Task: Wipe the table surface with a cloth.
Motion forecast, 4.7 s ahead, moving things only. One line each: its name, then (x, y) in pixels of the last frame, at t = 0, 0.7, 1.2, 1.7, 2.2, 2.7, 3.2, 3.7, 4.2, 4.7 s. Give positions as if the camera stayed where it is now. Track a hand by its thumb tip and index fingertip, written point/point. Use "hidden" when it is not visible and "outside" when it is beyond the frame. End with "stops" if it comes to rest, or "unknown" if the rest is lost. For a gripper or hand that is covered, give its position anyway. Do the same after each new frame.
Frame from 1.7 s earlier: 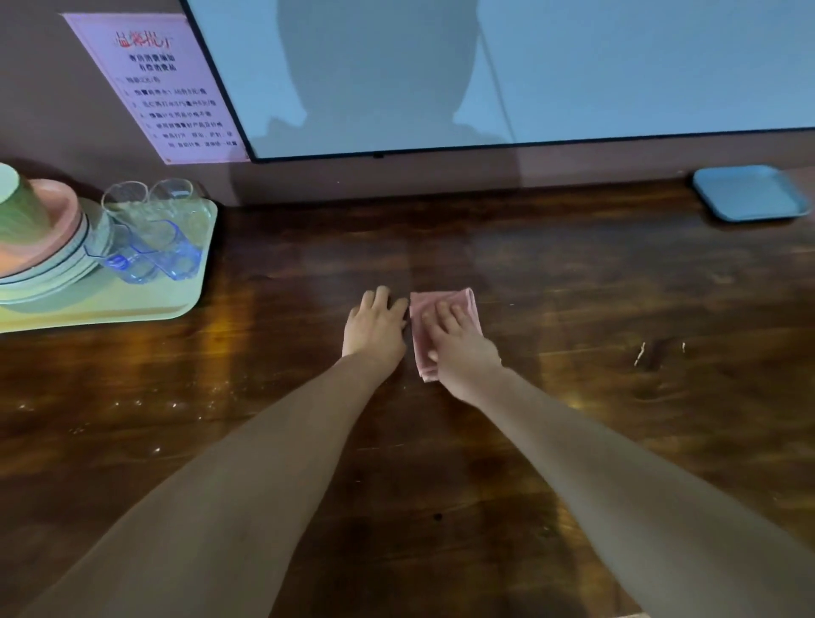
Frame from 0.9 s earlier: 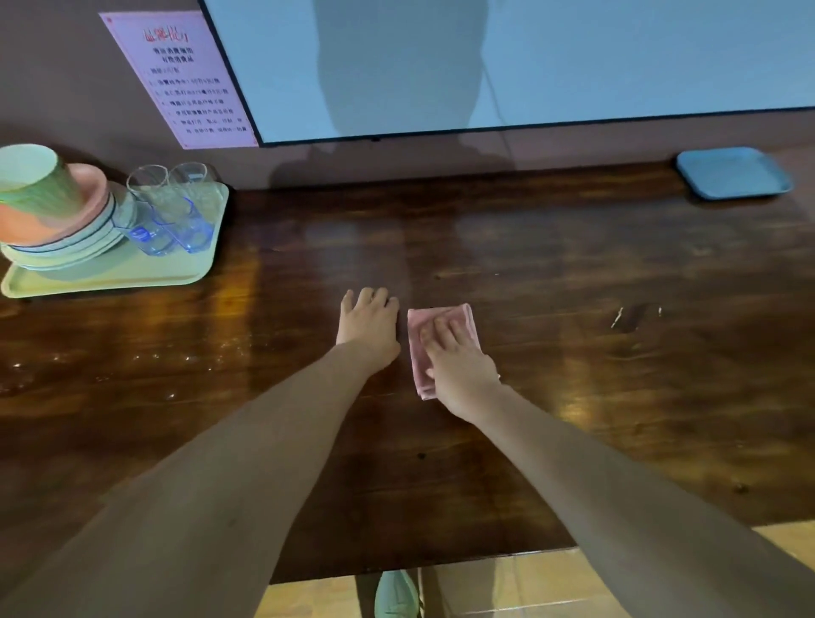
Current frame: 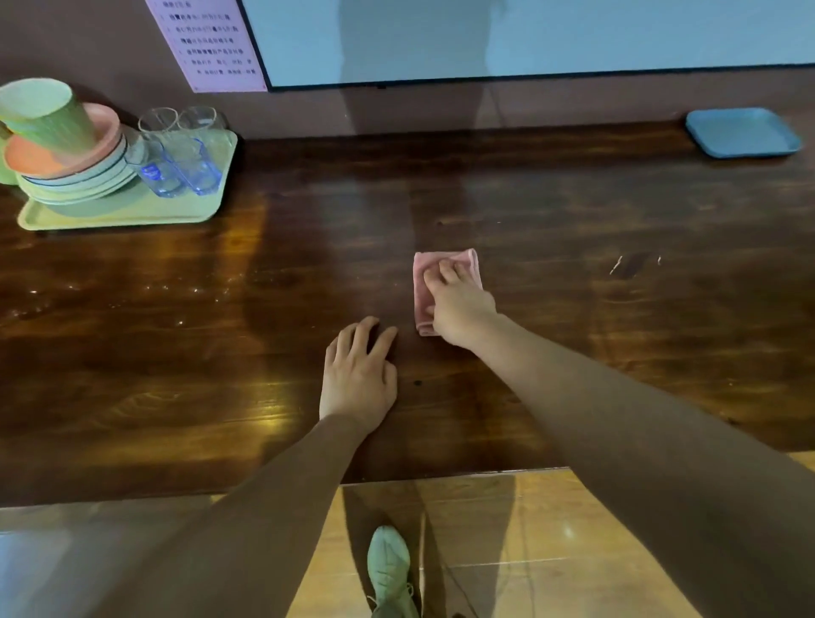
folded pink cloth: (448, 292) (451, 331) (454, 375) (453, 423) (440, 372) (429, 336) (429, 329) (430, 329) (428, 311) (418, 265)
left hand: (384, 361)/(387, 331) (386, 374)/(384, 343) (386, 383)/(382, 350) (376, 362)/(375, 347) (373, 350)/(372, 327) (367, 324)/(367, 313) (368, 324)/(368, 305) (370, 322)/(366, 298) (372, 319)/(364, 296) (369, 311)/(365, 296)
right hand: (432, 310)/(432, 265) (422, 364)/(433, 300) (422, 415)/(436, 340) (419, 465)/(435, 388) (403, 407)/(420, 335) (395, 372)/(409, 301) (401, 353)/(409, 295) (406, 368)/(412, 297) (408, 349)/(407, 283) (408, 284)/(401, 239)

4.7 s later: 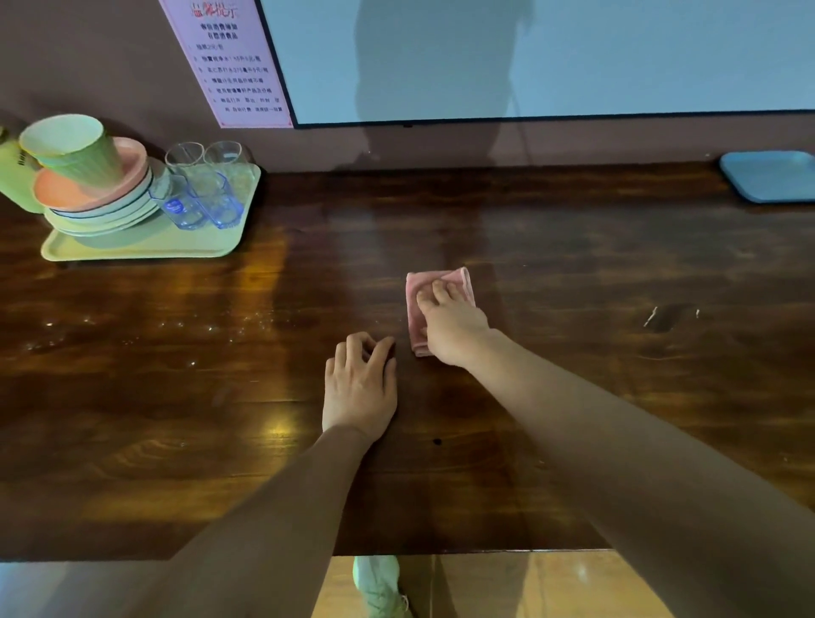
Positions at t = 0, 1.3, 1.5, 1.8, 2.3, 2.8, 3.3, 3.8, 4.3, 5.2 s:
folded pink cloth: (441, 311) (443, 304) (444, 310) (439, 265) (439, 263) (439, 254) (430, 193) (423, 189) (420, 203) (419, 198)
left hand: (388, 360)/(384, 343) (390, 331)/(385, 293) (389, 291)/(391, 271) (388, 281)/(388, 283) (397, 243)/(396, 236) (388, 234)/(388, 227) (386, 227)/(387, 206) (387, 228)/(386, 207) (385, 229)/(382, 212) (380, 229)/(380, 221)
right hand: (429, 330)/(423, 283) (414, 336)/(427, 274) (414, 344)/(427, 277) (418, 284)/(423, 236) (410, 294)/(424, 233) (414, 280)/(426, 225) (418, 205)/(420, 172) (406, 207)/(413, 170) (408, 225)/(410, 183) (409, 218)/(408, 179)

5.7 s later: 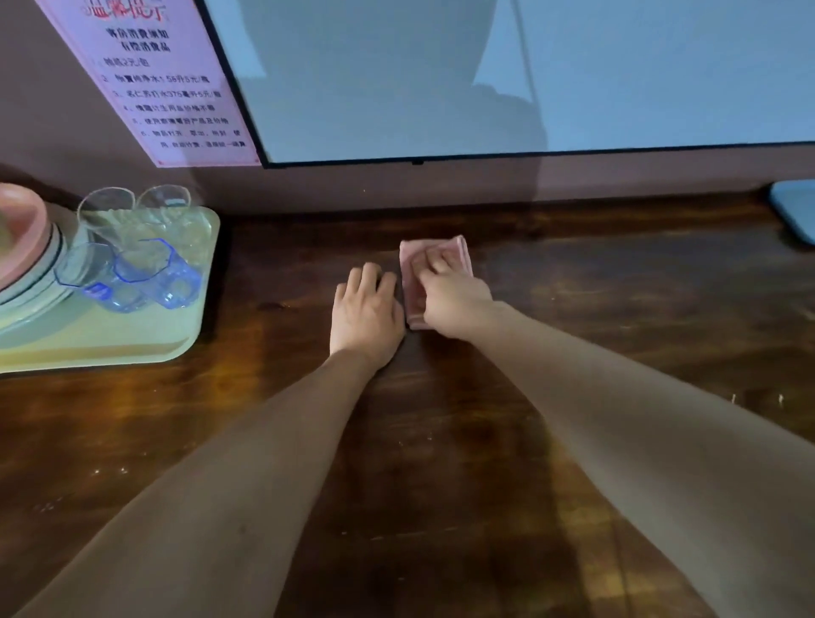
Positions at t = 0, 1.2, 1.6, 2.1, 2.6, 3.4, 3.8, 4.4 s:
folded pink cloth: (437, 282) (461, 403) (462, 383) (468, 426) (492, 536) (497, 577) (486, 520) (497, 538)
left hand: (387, 299)/(386, 293) (390, 394)/(403, 365) (406, 424)/(405, 372) (400, 561)/(403, 502) (407, 608)/(400, 536) (404, 605)/(392, 544) (405, 611)/(392, 547) outside/(388, 564)
right hand: (414, 315)/(418, 252) (441, 445)/(443, 370) (433, 427)/(444, 353) (444, 457)/(447, 388) (459, 574)/(466, 492) outside/(470, 525) (464, 547)/(462, 478) (474, 562)/(471, 492)

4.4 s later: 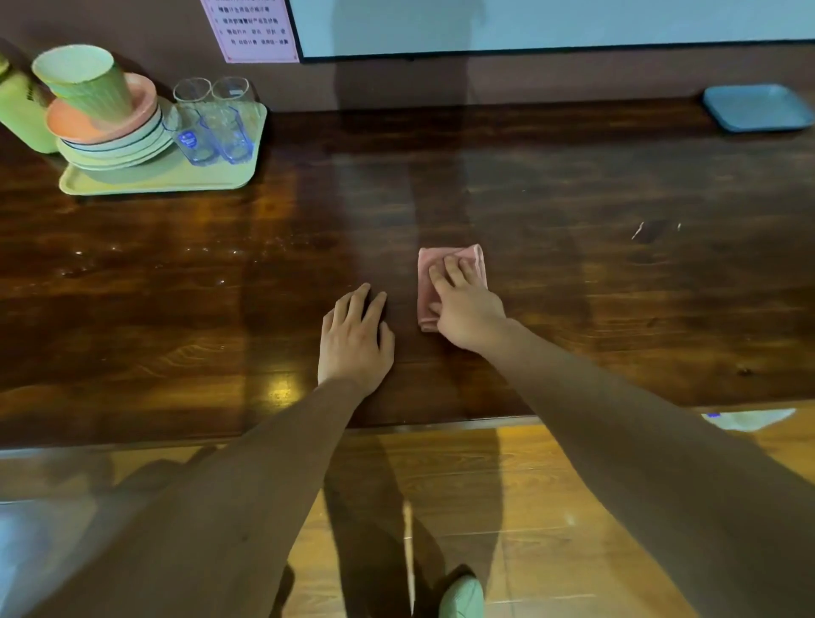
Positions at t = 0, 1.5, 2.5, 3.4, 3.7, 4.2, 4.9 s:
folded pink cloth: (452, 288) (444, 345) (435, 326) (426, 253) (432, 285) (425, 231) (421, 213)
left hand: (382, 322)/(377, 295) (376, 311)/(374, 286) (371, 295)/(370, 290) (373, 290)/(373, 266) (375, 290)/(375, 261) (376, 290)/(376, 263) (380, 262)/(379, 232)
right hand: (435, 300)/(436, 260) (413, 376)/(425, 312) (406, 364)/(416, 292) (401, 278)/(409, 225) (403, 320)/(414, 255) (403, 252)/(409, 206) (396, 238)/(405, 188)

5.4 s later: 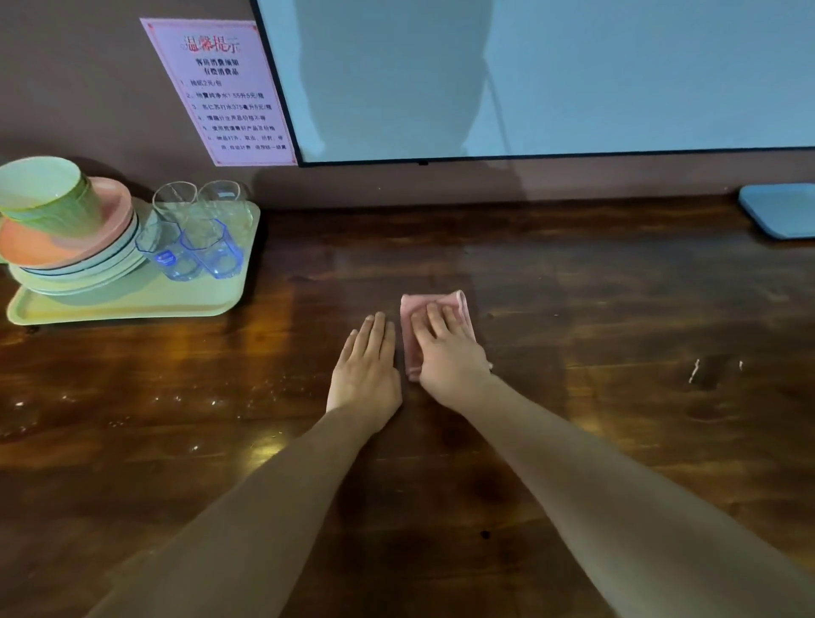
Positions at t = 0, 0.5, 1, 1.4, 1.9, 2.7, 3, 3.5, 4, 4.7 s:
folded pink cloth: (438, 335) (439, 334) (430, 270) (425, 265) (424, 274) (416, 265) (415, 252) (420, 274) (432, 336) (437, 385)
left hand: (391, 362)/(385, 318) (389, 315)/(386, 296) (385, 306)/(377, 277) (385, 306)/(375, 279) (382, 299)/(375, 282) (376, 306)/(373, 285) (375, 307)/(374, 288) (375, 314)/(373, 299) (381, 325)/(376, 292) (374, 380)/(383, 368)
right hand: (408, 367)/(418, 304) (412, 361)/(421, 301) (414, 294)/(415, 247) (407, 289)/(410, 240) (409, 302)/(408, 250) (403, 294)/(400, 244) (403, 272)/(402, 233) (409, 300)/(405, 250) (402, 372)/(415, 305) (406, 419)/(420, 350)

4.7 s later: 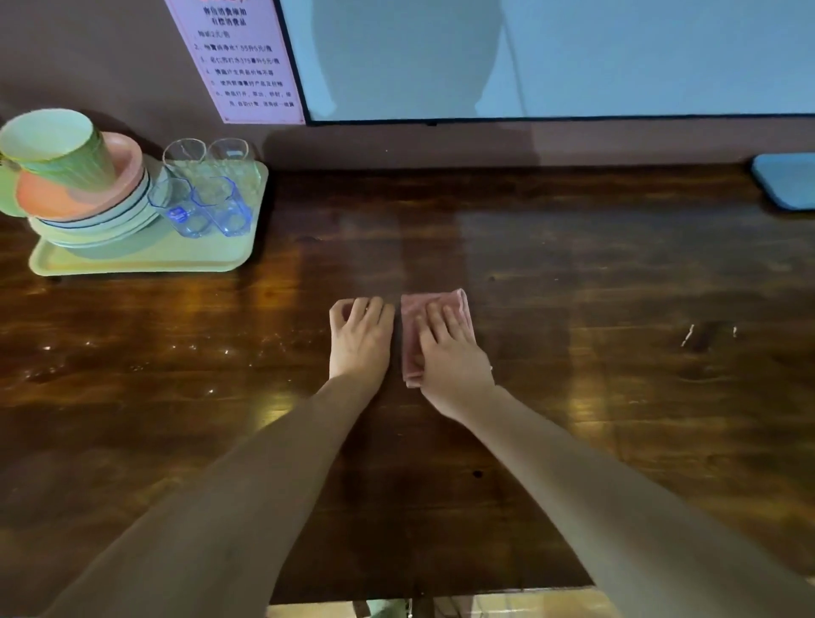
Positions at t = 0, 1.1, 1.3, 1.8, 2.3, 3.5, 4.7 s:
folded pink cloth: (438, 338) (436, 361) (446, 450) (439, 405) (431, 385) (427, 490) (421, 444)
left hand: (377, 331)/(386, 321) (376, 433)/(374, 398) (373, 445)/(364, 408) (370, 447)/(364, 409) (371, 448)/(365, 410) (351, 441)/(355, 415) (362, 414)/(366, 374)
right hand: (407, 369)/(423, 304) (412, 389)/(420, 333) (411, 493)/(424, 416) (406, 436)/(423, 370) (399, 418)/(415, 352) (391, 527)/(405, 447) (382, 477)/(403, 402)

